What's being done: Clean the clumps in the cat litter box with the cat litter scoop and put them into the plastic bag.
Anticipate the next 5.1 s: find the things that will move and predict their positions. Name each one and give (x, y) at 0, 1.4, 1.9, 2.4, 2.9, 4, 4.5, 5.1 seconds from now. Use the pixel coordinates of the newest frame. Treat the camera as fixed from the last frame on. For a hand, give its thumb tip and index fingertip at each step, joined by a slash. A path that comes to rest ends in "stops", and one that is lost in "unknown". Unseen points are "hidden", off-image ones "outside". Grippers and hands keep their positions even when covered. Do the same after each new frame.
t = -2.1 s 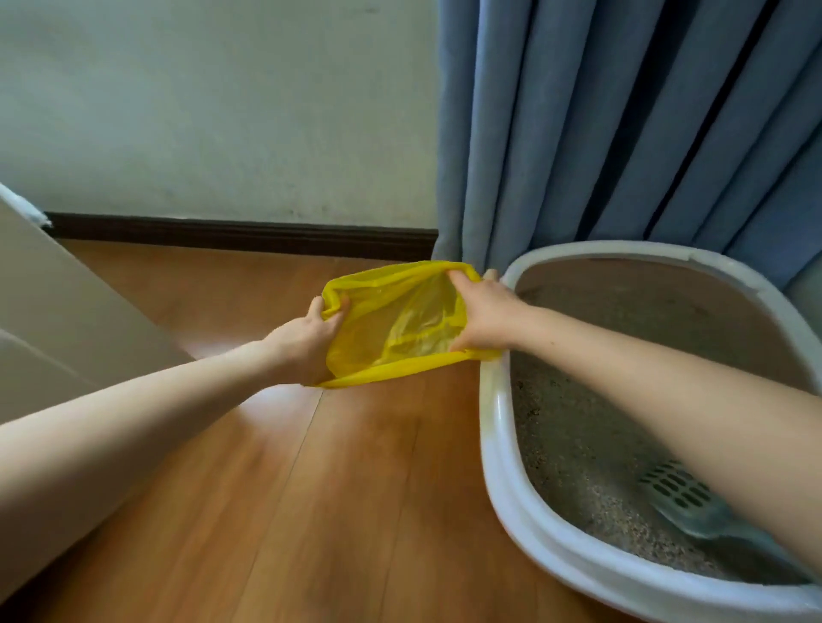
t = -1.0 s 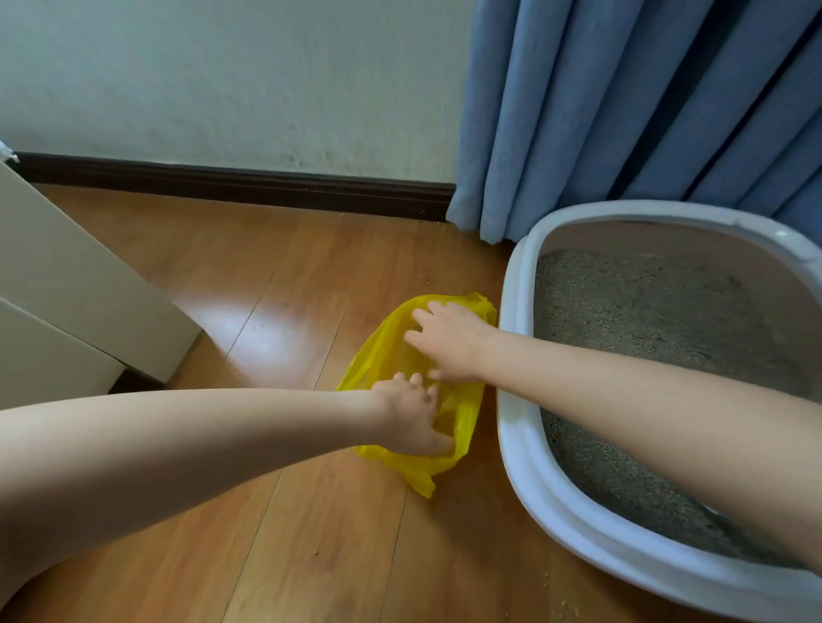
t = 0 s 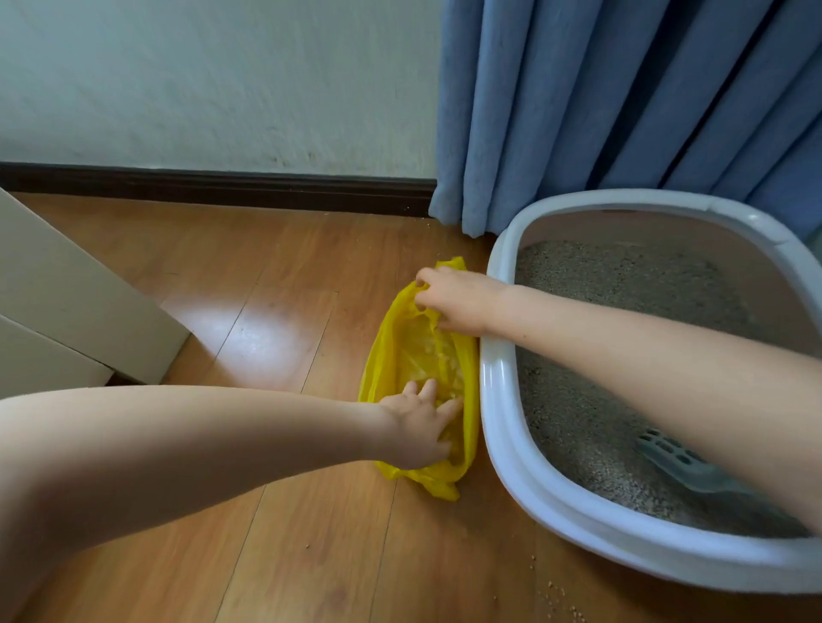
yellow plastic bag: (420, 370) (421, 401) stops
light blue slotted litter scoop: (696, 468) (780, 380) (756, 345) (627, 313) (631, 334) (652, 395) (759, 374) (720, 474)
left hand: (449, 440)/(456, 399) (541, 386)/(530, 378) (548, 312)/(513, 258) (540, 303)/(517, 257) (543, 301)/(521, 258) (516, 433)/(536, 407) (530, 415)/(535, 387) (515, 432)/(517, 404)
right hand: (440, 315)/(427, 307) (802, 353)/(818, 372) (772, 322)/(781, 332) (620, 309)/(622, 321) (708, 335)/(706, 341) (639, 376)/(679, 395) (753, 336)/(792, 346) (696, 450)/(737, 476)

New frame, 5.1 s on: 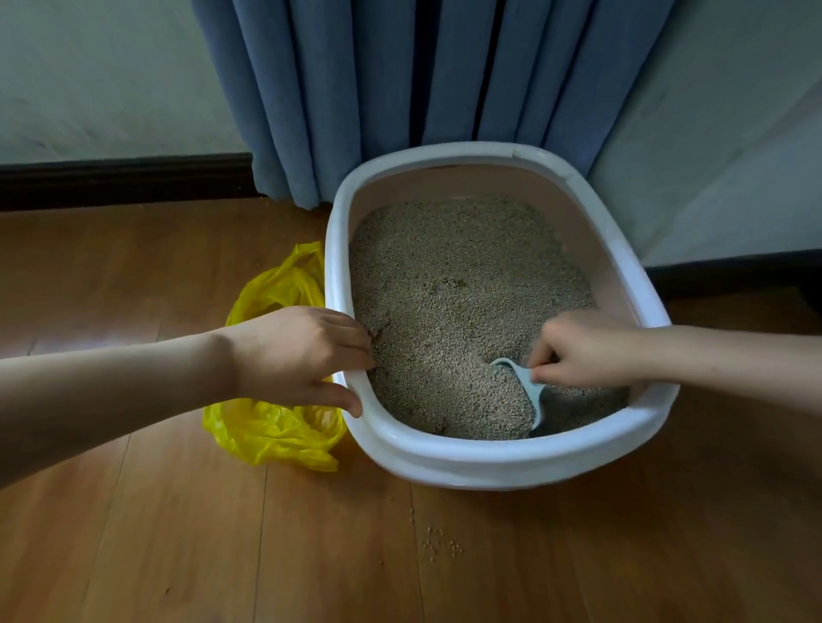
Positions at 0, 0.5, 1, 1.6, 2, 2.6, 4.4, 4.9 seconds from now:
light blue slotted litter scoop: (527, 388) (461, 383) (581, 269) (472, 238) (420, 272) (518, 378) hidden (433, 210)
left hand: (362, 399)/(370, 371) (370, 405)/(394, 343) (361, 362)/(390, 289) (357, 341)/(360, 248) (358, 341)/(361, 249) (350, 358)/(368, 265) (346, 349)/(367, 275) (346, 345)/(351, 285)
right hand: (526, 372)/(556, 385) (493, 373)/(490, 387) (618, 234)/(629, 235) (479, 225)/(496, 227) (431, 262)/(446, 269) (531, 357)/(568, 366) unknown

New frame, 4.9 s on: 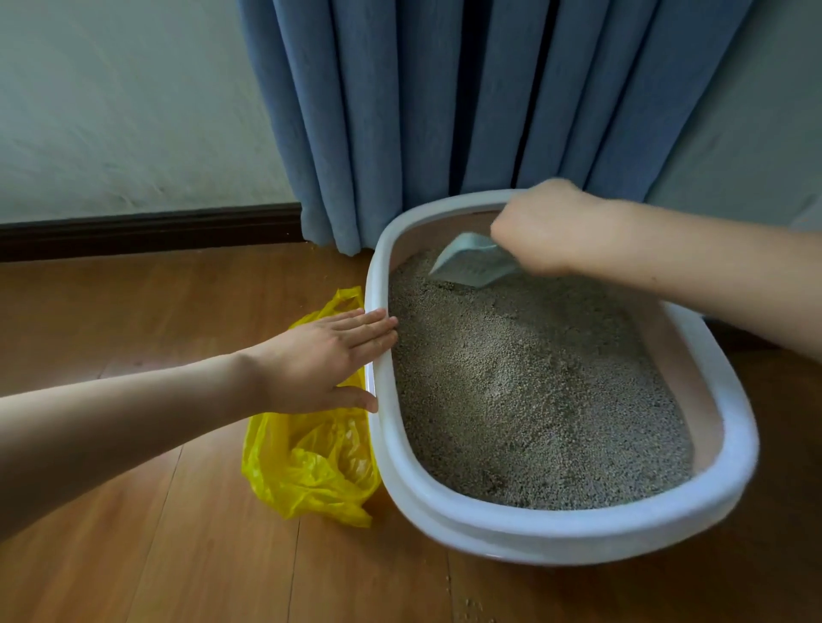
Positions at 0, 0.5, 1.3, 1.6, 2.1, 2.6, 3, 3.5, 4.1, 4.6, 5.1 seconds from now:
light blue slotted litter scoop: (474, 261) (443, 250) (488, 259) (540, 277) (596, 323) (619, 337) (656, 392) (604, 386) (537, 372) (518, 377) (508, 375)
left hand: (385, 397)/(390, 333) (385, 400)/(398, 330) (385, 403)/(410, 324) (387, 401)/(406, 327) (385, 406)/(409, 325) (388, 409)/(411, 328) (395, 440)/(426, 342) (397, 440)/(422, 343) (386, 422)/(409, 343) (433, 503)/(444, 435) (429, 497)/(434, 463)
right hand: (520, 238)/(525, 248) (501, 240)/(497, 252) (535, 258)/(530, 268) (601, 240)/(587, 265) (635, 294)/(643, 302) (662, 304)/(679, 317) (681, 376)/(695, 396) (620, 368)/(641, 387) (548, 363)/(568, 394) (561, 374)/(580, 412) (557, 377)/(574, 415)

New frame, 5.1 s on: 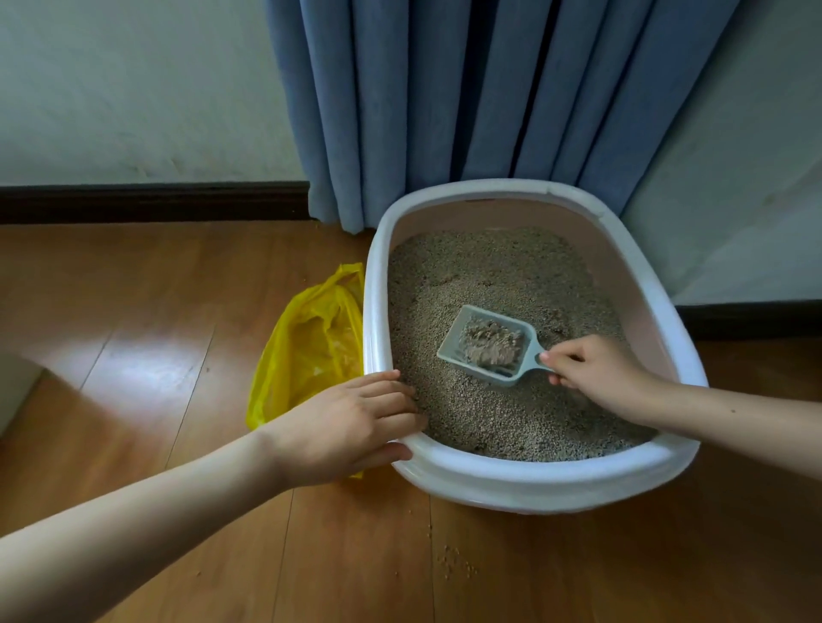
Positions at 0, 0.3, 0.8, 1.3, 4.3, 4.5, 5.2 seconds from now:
light blue slotted litter scoop: (495, 347) (495, 343) (477, 356) (477, 338) (526, 317) (503, 322) (469, 290)
left hand: (416, 444)/(423, 419) (416, 444)/(425, 420) (415, 443)/(424, 419) (410, 431)/(419, 406) (273, 370)/(270, 383) (287, 361)/(275, 368) (390, 420)/(402, 366)
right hand: (538, 350)/(552, 384) (532, 355)/(546, 390) (519, 356)/(535, 390) (521, 342)/(532, 378) (537, 301)/(568, 308) (508, 310)/(535, 327) (508, 295)/(509, 320)

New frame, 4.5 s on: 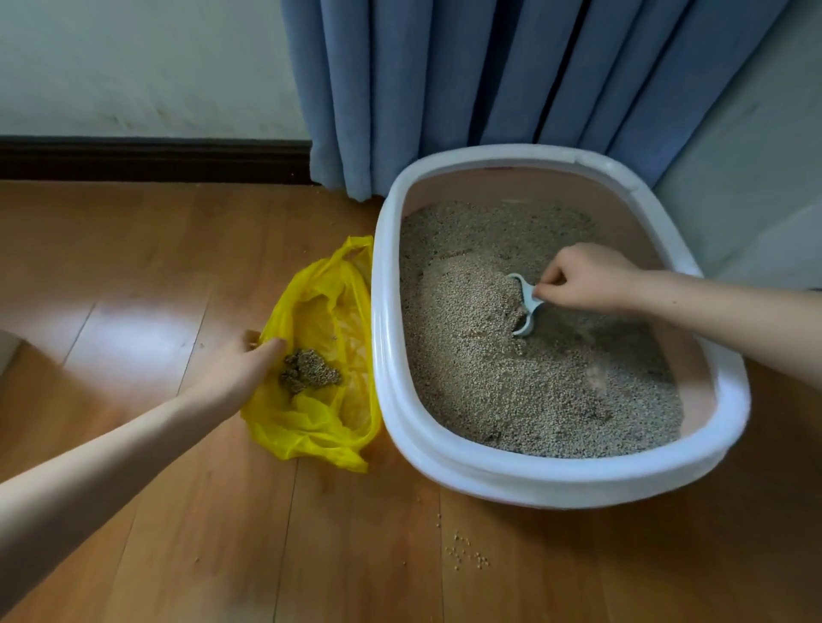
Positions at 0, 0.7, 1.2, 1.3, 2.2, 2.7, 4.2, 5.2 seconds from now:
light blue slotted litter scoop: (523, 304) (489, 268) (507, 315) (527, 296) (511, 308) (480, 271) (639, 315) (537, 403)
left hand: (288, 341)/(274, 347) (404, 411)/(416, 351) (416, 427)/(424, 381) (416, 426)/(422, 384) (413, 424)/(426, 383) (282, 311)/(279, 268) (419, 411)/(419, 383) (424, 417)/(420, 396)
right hand: (529, 291)/(557, 310) (532, 276)/(532, 303) (557, 319)/(561, 352) (571, 310)/(572, 345) (556, 320)/(559, 357) (517, 296)/(535, 321) (665, 281)/(719, 290) (538, 389)/(589, 396)

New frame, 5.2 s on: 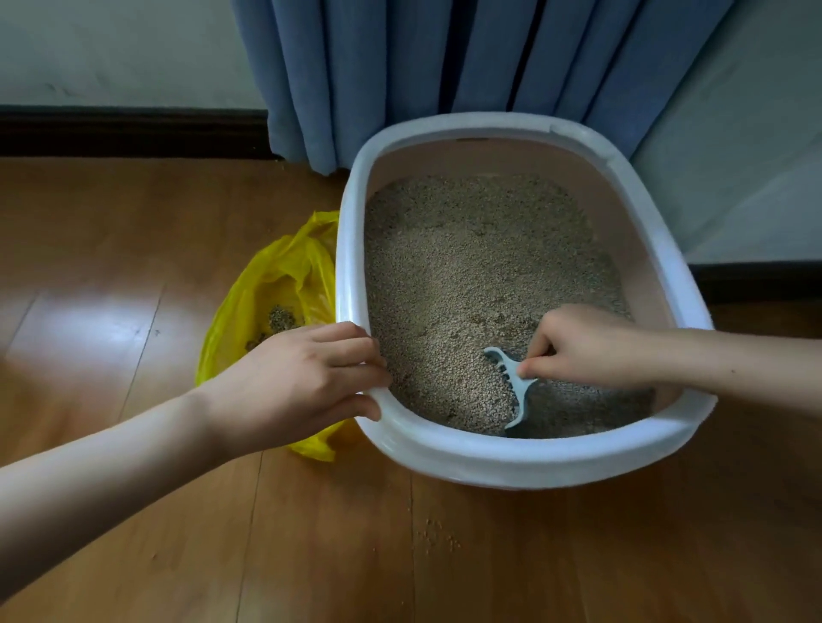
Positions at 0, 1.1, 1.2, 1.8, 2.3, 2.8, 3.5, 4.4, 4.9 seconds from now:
yellow plastic bag: (276, 315) (276, 315) (276, 315) (276, 315) (276, 315) (275, 355) (277, 350) (267, 294) (267, 294)
light blue slotted litter scoop: (510, 383) (477, 292) (480, 294) (474, 325) (468, 315) (307, 264) (271, 287) (571, 254) (497, 207)
left hand: (387, 400)/(386, 378) (387, 404)/(385, 383) (386, 405)/(384, 383) (381, 408)/(384, 382) (353, 421)/(392, 375) (241, 335)/(214, 284) (213, 338)/(214, 301) (381, 332)/(362, 271) (385, 330)/(371, 262)
right hand: (511, 368)/(562, 374) (524, 301)/(527, 331) (528, 302)/(531, 334) (529, 326)/(526, 346) (517, 320)/(518, 347) (360, 269)/(379, 295) (388, 300)/(361, 302) (607, 226)/(623, 233) (511, 177)/(516, 182)

